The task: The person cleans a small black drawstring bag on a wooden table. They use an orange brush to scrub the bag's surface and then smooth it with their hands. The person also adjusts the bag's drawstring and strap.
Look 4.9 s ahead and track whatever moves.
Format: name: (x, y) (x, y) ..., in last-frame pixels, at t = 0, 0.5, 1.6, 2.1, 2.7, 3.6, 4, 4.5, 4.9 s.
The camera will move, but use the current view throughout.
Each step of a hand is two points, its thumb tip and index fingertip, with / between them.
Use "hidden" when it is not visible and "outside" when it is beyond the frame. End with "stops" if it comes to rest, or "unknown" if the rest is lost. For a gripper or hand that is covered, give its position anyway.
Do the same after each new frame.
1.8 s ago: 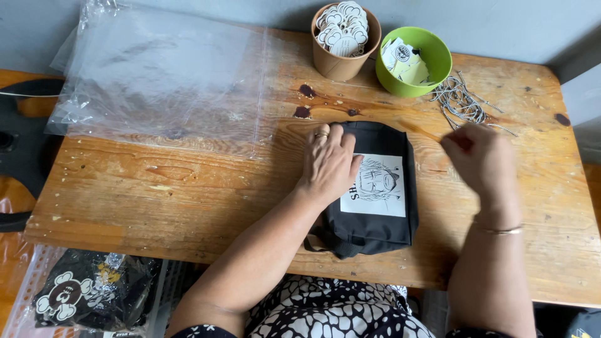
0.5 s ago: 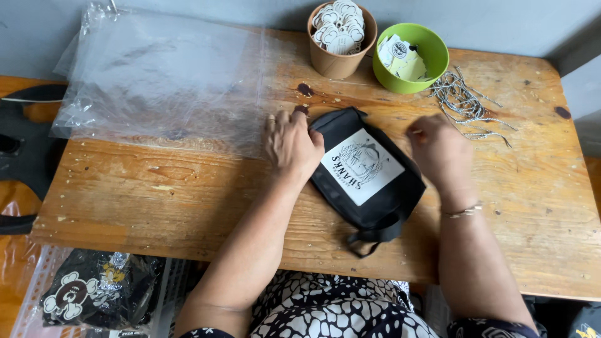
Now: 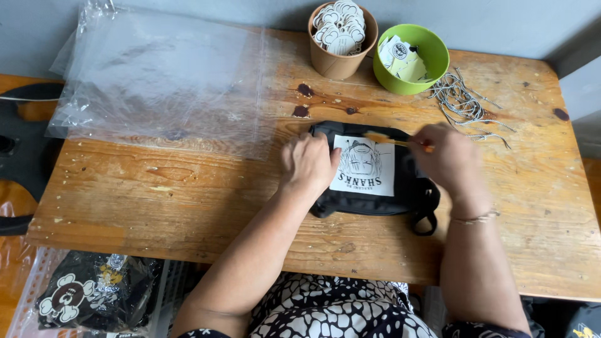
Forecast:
black pouch with white SHANKS label: (368, 170) (367, 159) (366, 162) (366, 162) (358, 165) (368, 217) stops
orange toothbrush: (400, 143) (396, 135) (421, 118) (429, 123) (420, 133) (383, 162) (383, 158) (400, 151) (424, 138)
left hand: (341, 146)/(320, 148) (339, 154)/(330, 148) (356, 158)/(338, 150) (356, 157)/(338, 147) (345, 162)/(353, 147) (342, 157)/(338, 149) (362, 194)/(338, 133) (359, 193)/(338, 143) (355, 195)/(339, 145)
right hand: (413, 145)/(413, 144) (402, 138)/(408, 134) (428, 127)/(434, 125) (426, 126)/(432, 124) (429, 140)/(434, 136) (393, 165)/(394, 157) (392, 163)/(390, 152) (408, 158)/(407, 147) (430, 140)/(430, 145)

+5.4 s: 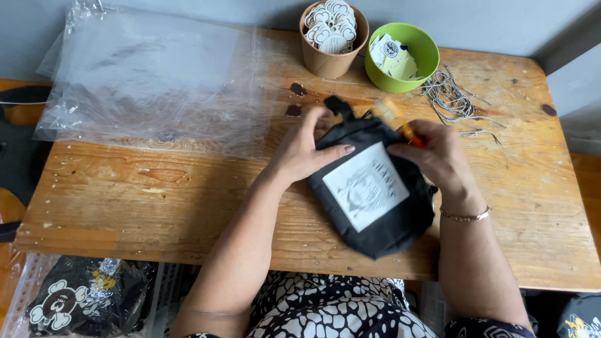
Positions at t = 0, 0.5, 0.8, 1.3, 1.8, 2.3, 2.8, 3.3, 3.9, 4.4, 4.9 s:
black pouch with white SHANKS label: (370, 185) (386, 125) (350, 129) (351, 136) (348, 136) (350, 136) (349, 137) (352, 139) (352, 140) (350, 141) (346, 143)
orange toothbrush: (403, 127) (430, 166) (357, 181) (370, 172) (419, 136) (405, 130) (379, 126) (396, 116) (398, 115) (393, 106) (371, 111)
left hand: (350, 152)/(330, 115) (318, 112)/(318, 105) (313, 112)/(298, 109) (336, 127)/(331, 103) (341, 156)/(338, 121) (340, 161)/(319, 107) (342, 166)/(318, 106) (345, 169)/(337, 125) (346, 169)/(336, 128) (343, 172)/(336, 128) (352, 179)/(321, 119)
right hand: (389, 150)/(416, 150) (441, 142)/(430, 143) (368, 191)/(367, 174) (377, 175)/(378, 173) (429, 140)/(433, 143) (414, 133)/(418, 142) (387, 132)/(390, 123) (410, 119)/(411, 119) (410, 118)/(411, 114) (405, 115)/(405, 111) (382, 119)/(385, 120)

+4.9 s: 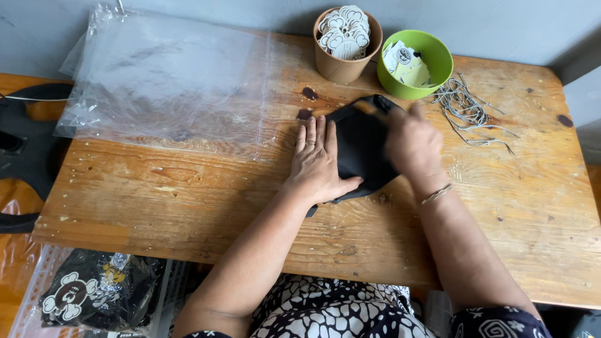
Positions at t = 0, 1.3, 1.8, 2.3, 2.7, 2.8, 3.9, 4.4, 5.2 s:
black pouch with white SHANKS label: (355, 148) (372, 175) (369, 176) (370, 178) (371, 177) (368, 174) (351, 151) (351, 152) (353, 146)
orange toothbrush: (381, 116) (392, 125) (376, 129) (373, 128) (392, 139) (429, 133) (423, 179) (418, 174) (376, 140)
left hand: (360, 184)/(331, 124) (347, 165)/(329, 161) (372, 181)/(353, 150) (374, 188)/(345, 160) (368, 181)/(334, 160) (369, 176)/(331, 160) (362, 167)/(362, 137) (362, 169)/(364, 141) (351, 95)/(360, 93)
right hand: (392, 125)/(395, 126) (403, 137)/(407, 133) (387, 136)/(390, 136) (384, 135)/(384, 132) (408, 145)/(405, 141) (438, 135)/(434, 133) (431, 181)/(429, 175) (426, 177)/(423, 167) (387, 141)/(383, 134)

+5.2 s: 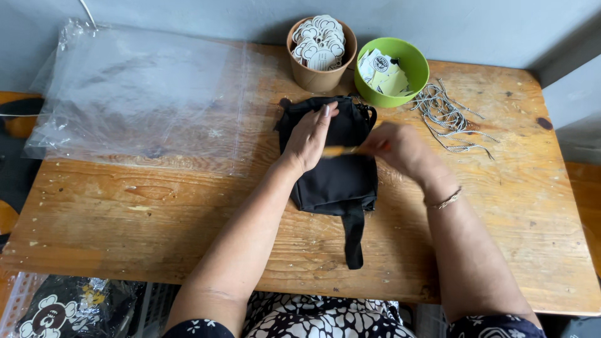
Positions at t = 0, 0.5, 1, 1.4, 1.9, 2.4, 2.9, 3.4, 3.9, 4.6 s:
black pouch with white SHANKS label: (331, 158) (328, 159) (330, 167) (330, 167) (330, 165) (329, 165) (332, 171) (341, 202) (356, 168) (374, 144)
orange toothbrush: (355, 150) (390, 138) (383, 130) (382, 128) (390, 150) (379, 184) (392, 137) (385, 175) (421, 135) (433, 124)
left hand: (325, 108)/(337, 104) (337, 122)/(347, 119) (336, 125)/(351, 118) (331, 120)/(342, 110) (337, 127)/(348, 121) (349, 135)/(348, 130) (351, 152)/(338, 141) (334, 146)/(322, 135) (321, 119)/(313, 109) (331, 152)/(333, 134)
right hand: (366, 151)/(363, 143) (402, 144)/(399, 134) (392, 137)/(391, 128) (391, 135)/(393, 125) (403, 152)/(401, 150) (389, 185)/(381, 176) (406, 147)/(403, 138) (404, 177)/(400, 176) (405, 167)/(424, 160) (411, 149)/(437, 135)

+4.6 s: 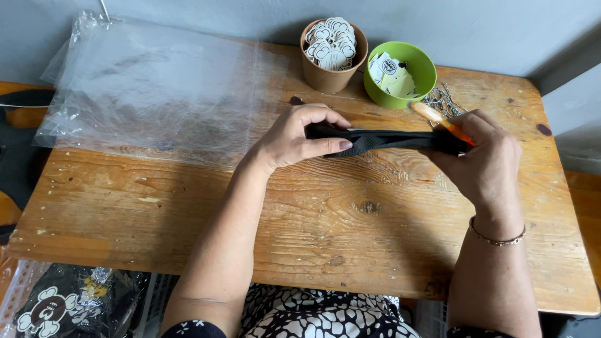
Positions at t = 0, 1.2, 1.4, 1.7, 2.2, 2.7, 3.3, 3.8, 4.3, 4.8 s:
black pouch with white SHANKS label: (387, 141) (383, 149) (381, 151) (378, 152) (381, 135) (371, 140) (376, 141) (369, 144) (361, 150) (360, 149)
orange toothbrush: (444, 124) (418, 147) (391, 155) (396, 149) (375, 171) (361, 175) (370, 175) (360, 184) (350, 207) (386, 165)
left hand: (347, 147)/(349, 130) (346, 162)/(353, 152) (353, 174)/(356, 162) (362, 178)/(363, 169) (362, 150)/(359, 152) (350, 148)/(349, 141) (363, 164)/(362, 166) (345, 163)/(348, 152) (329, 175)/(337, 164) (333, 177)/(333, 153)
right hand: (422, 147)/(448, 134) (409, 184)/(420, 162) (389, 179)/(396, 163) (391, 162)/(397, 157) (386, 179)/(389, 161) (373, 179)/(375, 169) (383, 180)/(383, 165) (372, 179)/(373, 185) (361, 211)/(355, 206) (393, 179)/(401, 174)

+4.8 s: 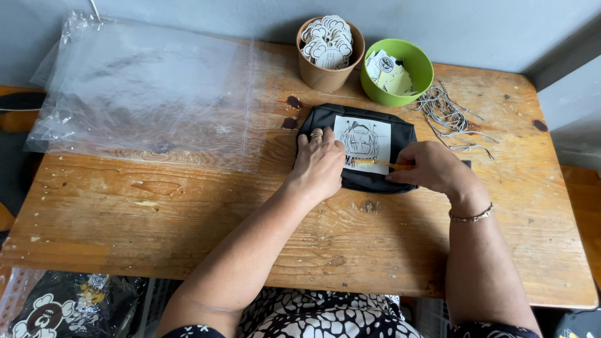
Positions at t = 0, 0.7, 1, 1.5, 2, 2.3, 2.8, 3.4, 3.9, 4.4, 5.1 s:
black pouch with white SHANKS label: (359, 148) (366, 157) (365, 158) (364, 158) (369, 169) (369, 171) (362, 172) (345, 175) (333, 185) (335, 191) (326, 180)
orange toothbrush: (385, 164) (393, 168) (382, 161) (386, 146) (366, 146) (429, 146) (409, 143) (446, 138) (421, 165) (397, 178) (399, 163)
left hand: (332, 177)/(332, 153) (351, 180)/(334, 149) (362, 196)/(333, 115) (359, 200)/(330, 116) (363, 214)/(332, 134) (364, 214)/(330, 145) (360, 215)/(317, 154) (379, 190)/(336, 156) (354, 168)/(338, 156) (336, 169)/(350, 153) (322, 146)/(326, 140)
right hand: (392, 178)/(400, 172) (397, 183)/(405, 178) (387, 163)/(387, 160) (393, 150)/(399, 152) (376, 151)/(377, 145) (440, 150)/(444, 147) (419, 146)/(420, 141) (464, 144)/(464, 146) (436, 169)/(437, 170) (403, 178)/(397, 170) (415, 163)/(410, 163)

